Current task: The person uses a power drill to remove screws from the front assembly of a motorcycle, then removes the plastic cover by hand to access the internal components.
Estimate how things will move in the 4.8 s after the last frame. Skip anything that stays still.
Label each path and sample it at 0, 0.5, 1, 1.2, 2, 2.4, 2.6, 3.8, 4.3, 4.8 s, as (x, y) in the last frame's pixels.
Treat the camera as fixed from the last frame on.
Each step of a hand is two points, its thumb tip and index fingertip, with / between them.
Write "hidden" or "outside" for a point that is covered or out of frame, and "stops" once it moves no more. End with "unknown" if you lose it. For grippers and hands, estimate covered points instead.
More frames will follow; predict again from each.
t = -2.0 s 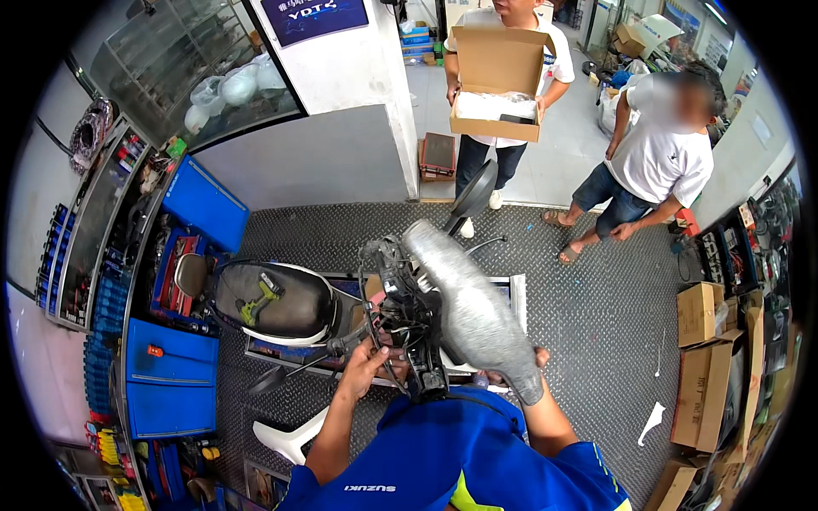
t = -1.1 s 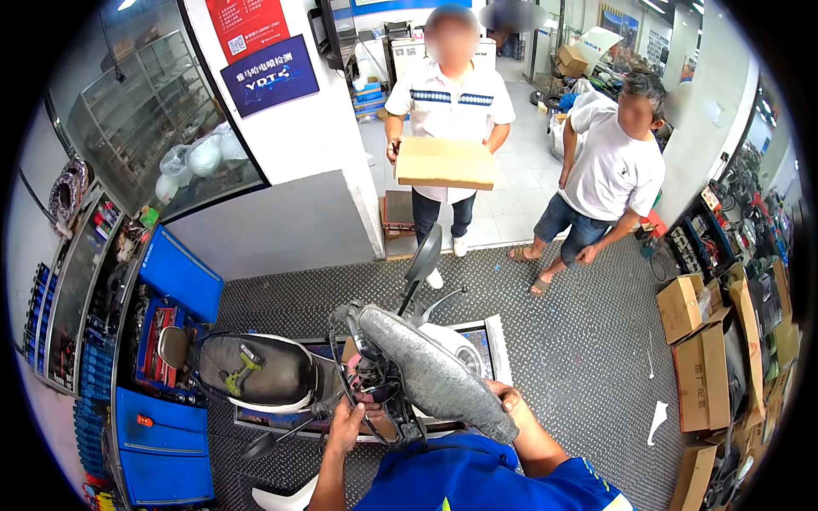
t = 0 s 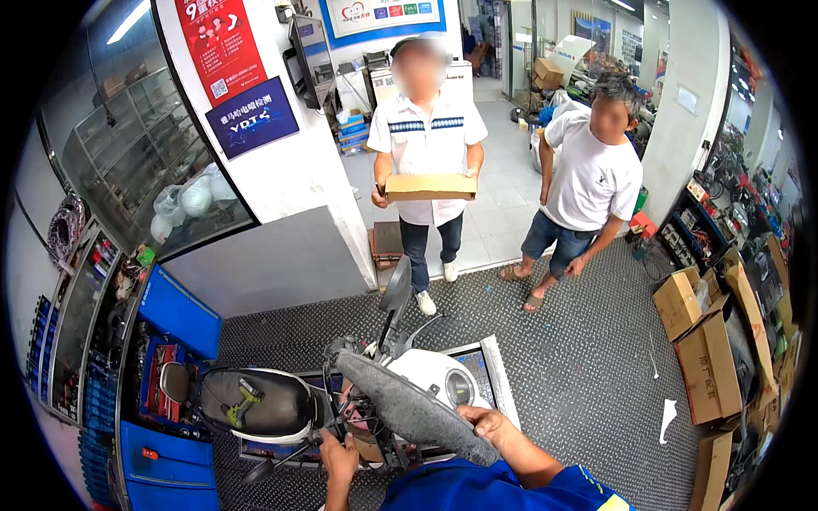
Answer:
grey plastic dashboard cover: (415, 409) (418, 416) (425, 421) (425, 423) (408, 438) (390, 440) (380, 447) (372, 455) (361, 455) (361, 449)
left hand: (348, 438)/(329, 434) (335, 439)/(306, 438) (331, 439)/(305, 438) (335, 431)/(310, 426) (328, 436)/(327, 432) (334, 444)/(358, 430) (336, 445)/(356, 430) (349, 452)/(363, 444) (334, 456)/(349, 441) (338, 450)/(351, 435)
right hand: (479, 434)/(444, 429) (482, 434)/(446, 431) (485, 436)/(448, 437) (482, 440)/(443, 439) (465, 467)/(427, 456) (437, 482)/(405, 445) (429, 488)/(402, 447) (435, 490)/(402, 449) (425, 494)/(393, 451) (426, 490)/(397, 447)

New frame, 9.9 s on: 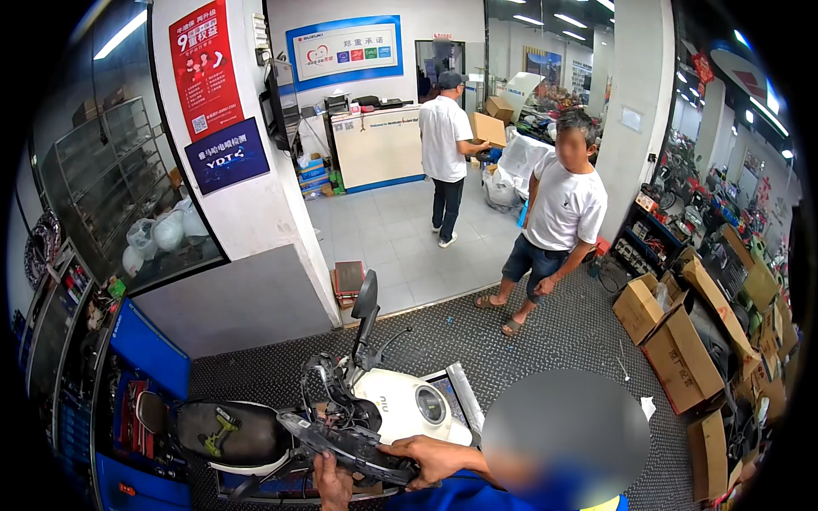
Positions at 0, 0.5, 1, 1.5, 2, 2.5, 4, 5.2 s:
grey plastic dashboard cover: (346, 448) (346, 449) (351, 452) (372, 450) (484, 429) (577, 383) (626, 249) (612, 250)
left hand: (321, 450)/(331, 434) (322, 451)/(329, 441) (317, 449)/(325, 438) (341, 449)/(349, 432) (459, 419)/(469, 407) (562, 362)/(565, 365) (618, 237)/(618, 241) (595, 240)/(600, 247)
right hand: (411, 486)/(378, 445) (408, 488)/(377, 447) (476, 256)/(509, 220) (439, 449)/(439, 420) (518, 469)/(511, 439) (604, 421)/(593, 405) (648, 260)/(640, 258) (636, 251)/(629, 250)

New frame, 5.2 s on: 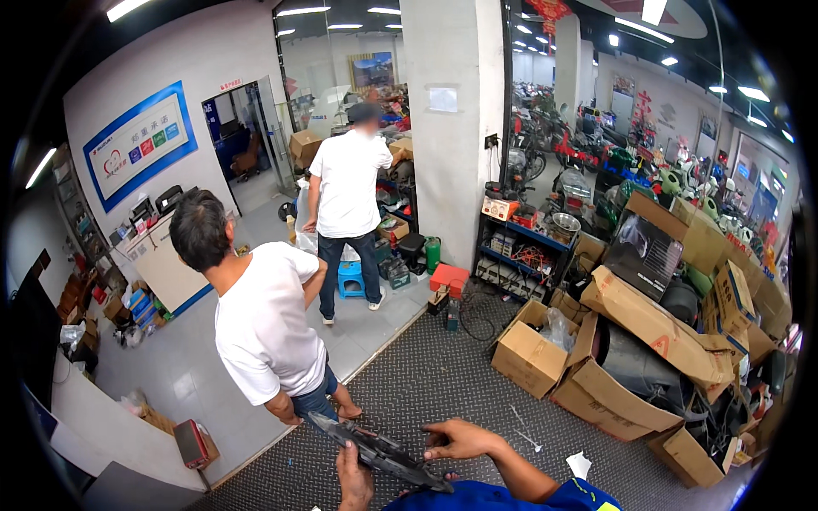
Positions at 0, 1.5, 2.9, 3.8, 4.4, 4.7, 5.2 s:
grey plastic dashboard cover: (378, 454) (328, 493) hidden hidden hidden hidden hidden
left hand: (341, 442)/(363, 438) (289, 492)/(304, 483) unknown
right hand: (424, 456)/(423, 427) (371, 503)/(362, 474) outside unknown

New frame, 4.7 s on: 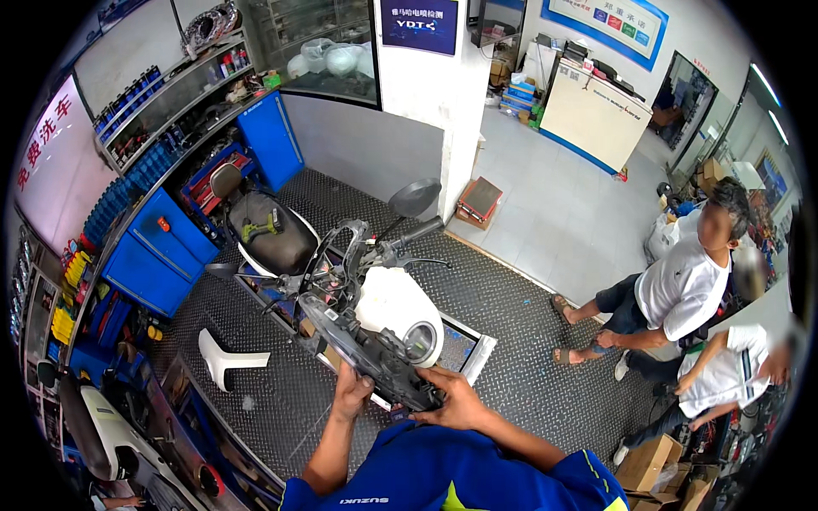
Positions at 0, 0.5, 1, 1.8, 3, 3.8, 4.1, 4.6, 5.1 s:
grey plastic dashboard cover: (372, 355) (375, 358) (381, 358) (403, 356) (473, 351) (543, 346) (539, 346) (517, 340) (503, 345)
left hand: (368, 378)/(364, 338) (351, 365)/(356, 337) (371, 368)/(362, 336) (379, 377)/(380, 347) (460, 376)/(449, 379) (536, 375)/(519, 383) (533, 360)/(520, 371) (515, 358)/(509, 370) (498, 355)/(489, 368)
right hand: (414, 417)/(417, 369) (430, 409)/(432, 354) (424, 421)/(424, 363) (473, 395)/(429, 388) (495, 395)/(484, 371) (525, 396)/(550, 373) (545, 371)/(574, 357) (495, 393)/(523, 361) (486, 400)/(518, 364)

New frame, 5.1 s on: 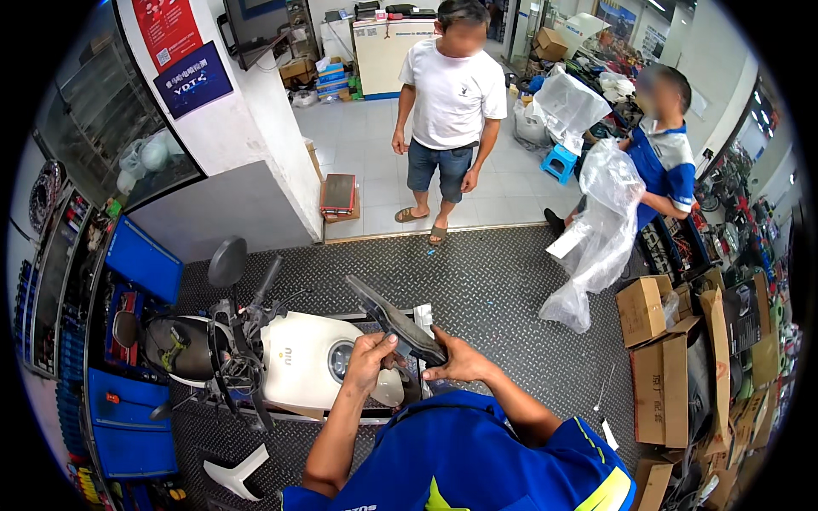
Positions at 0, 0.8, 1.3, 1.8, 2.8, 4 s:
grey plastic dashboard cover: (399, 321) (381, 328) (377, 352) (408, 307) (403, 210) (404, 173)
left hand: (396, 335)/(399, 351) (357, 349)/(362, 344) (330, 333)/(343, 320) (355, 285)/(373, 276) (356, 199)/(366, 197) (330, 97)/(331, 117)
right hand: (421, 379)/(434, 325) (421, 368)/(424, 327) (434, 373)/(431, 328) (453, 335)/(447, 290) (453, 238)/(429, 198) (411, 180)/(422, 180)

